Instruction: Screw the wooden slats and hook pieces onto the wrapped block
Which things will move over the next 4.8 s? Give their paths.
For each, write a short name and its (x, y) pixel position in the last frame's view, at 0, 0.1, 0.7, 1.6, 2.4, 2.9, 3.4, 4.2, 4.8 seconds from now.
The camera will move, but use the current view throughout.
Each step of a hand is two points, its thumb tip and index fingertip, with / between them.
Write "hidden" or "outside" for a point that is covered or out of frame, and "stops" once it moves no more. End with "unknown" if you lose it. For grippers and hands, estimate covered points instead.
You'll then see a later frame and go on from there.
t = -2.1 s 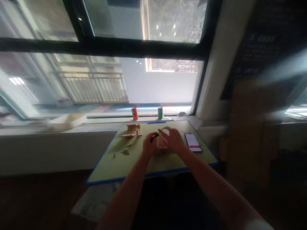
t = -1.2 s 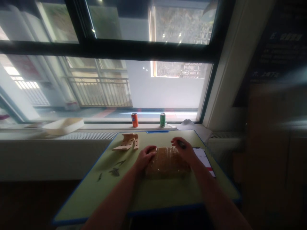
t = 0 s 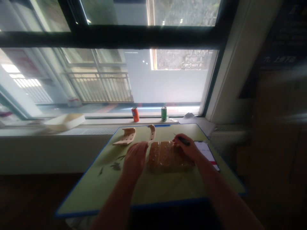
black screwdriver: (183, 141) (183, 141) (183, 141) (190, 141) (188, 141) stops
wooden hook piece with holes: (152, 135) (156, 139) (155, 148) (157, 156) (158, 153) (153, 153) stops
left hand: (147, 151)/(149, 143) (151, 154)/(153, 148) (160, 169)/(166, 163) (150, 153)/(158, 147) (158, 152)/(158, 149) (151, 147)/(155, 142) (152, 147)/(156, 144) (152, 148)/(156, 146) (150, 146)/(155, 146)
right hand: (178, 140)/(176, 139) (178, 140)/(175, 139) (177, 141)/(175, 139) (186, 137)/(180, 141) stops

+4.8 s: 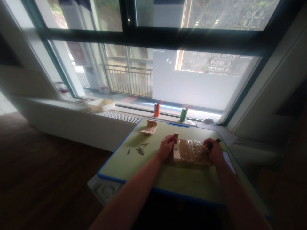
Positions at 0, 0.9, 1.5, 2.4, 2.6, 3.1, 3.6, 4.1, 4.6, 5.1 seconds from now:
black screwdriver: (212, 144) (211, 145) (212, 144) (209, 145) (209, 145) (209, 144) (194, 129) (181, 129) stops
small dark screw: hidden hidden (161, 139) (173, 138) (175, 140) (177, 141) stops
left hand: (173, 141)/(177, 142) (149, 145)/(146, 143) (163, 138)/(162, 140) (175, 140)/(175, 138) (175, 141)/(176, 140) (177, 142)/(177, 140) (179, 143)/(178, 143) (178, 142)/(175, 145) stops
right hand: (208, 141)/(205, 145) (208, 139)/(205, 144) (209, 139)/(205, 144) (209, 137)/(204, 144) (209, 137)/(204, 143) (209, 137)/(204, 143) (191, 132)/(190, 132) (180, 126)/(182, 129) (180, 126)/(185, 130) (180, 126)/(185, 130)

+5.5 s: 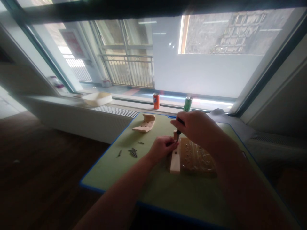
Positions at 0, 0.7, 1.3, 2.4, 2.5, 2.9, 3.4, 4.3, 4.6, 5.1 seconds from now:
black screwdriver: (179, 130) (180, 130) (179, 129) (175, 136) (176, 136) (179, 131) (179, 131) (178, 132) (177, 134) (178, 132)
left hand: (179, 145)/(175, 148) (178, 145)/(175, 148) (178, 145)/(175, 149) (177, 145)/(175, 148) (177, 145)/(176, 148) (177, 149)/(179, 142) (177, 149)/(179, 143) (179, 147)/(182, 144) (179, 145)/(181, 143) (177, 146)/(178, 144)
right hand: (174, 123)/(181, 126) (176, 123)/(183, 128) (175, 119)/(181, 124) (177, 120)/(179, 125) (176, 120)/(179, 125) (179, 119)/(182, 124) (178, 119)/(182, 124) (178, 118)/(181, 123) (176, 119)/(179, 124) (174, 122)/(180, 125)

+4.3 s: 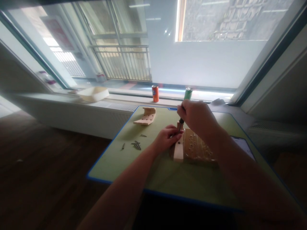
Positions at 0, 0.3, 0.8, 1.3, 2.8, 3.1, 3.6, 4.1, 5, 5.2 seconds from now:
right hand: (180, 106)/(183, 112) (179, 107)/(182, 113) (177, 110)/(183, 113) (180, 111)/(182, 110) (181, 112)/(179, 108) (180, 113)/(178, 108) (182, 110)/(177, 111) (183, 109)/(178, 113) (181, 111)/(174, 111) (181, 112)/(183, 113)

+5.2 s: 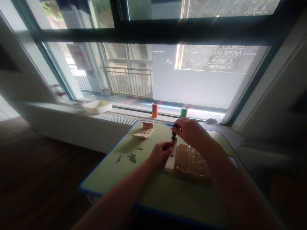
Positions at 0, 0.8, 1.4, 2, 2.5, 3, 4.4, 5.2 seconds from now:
right hand: (174, 129)/(176, 129) (172, 128)/(176, 130) (174, 130)/(179, 132) (174, 129)/(180, 130) (178, 128)/(175, 126) (175, 127)/(175, 125) (168, 131)/(176, 131) (171, 131)/(178, 130)

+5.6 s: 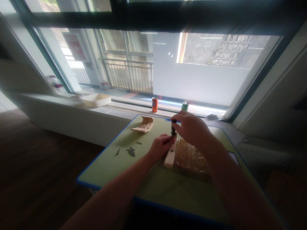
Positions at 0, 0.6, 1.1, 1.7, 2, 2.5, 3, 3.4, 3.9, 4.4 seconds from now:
black screwdriver: (173, 128) (173, 129) (171, 129) (174, 129) (180, 119) (179, 120) (176, 114) (184, 112) (198, 103) (196, 125)
small dark screw: hidden hidden hidden hidden hidden hidden hidden hidden (160, 134) (167, 145)
left hand: (175, 141)/(176, 142) (175, 141)/(175, 140) (175, 141)/(175, 142) (173, 140)/(174, 140) (169, 141)/(167, 130) (168, 141)/(172, 132) (143, 140)/(145, 139) (142, 142)/(139, 143) (158, 134)/(158, 133) (167, 146)/(168, 146)
right hand: (175, 124)/(173, 122) (173, 126)/(173, 125) (174, 126)/(173, 124) (174, 128)/(178, 125) (184, 117)/(186, 114) (180, 117)/(184, 115) (176, 117)/(175, 109) (183, 113)/(183, 107) (199, 103)/(191, 95) (197, 118)/(195, 116)

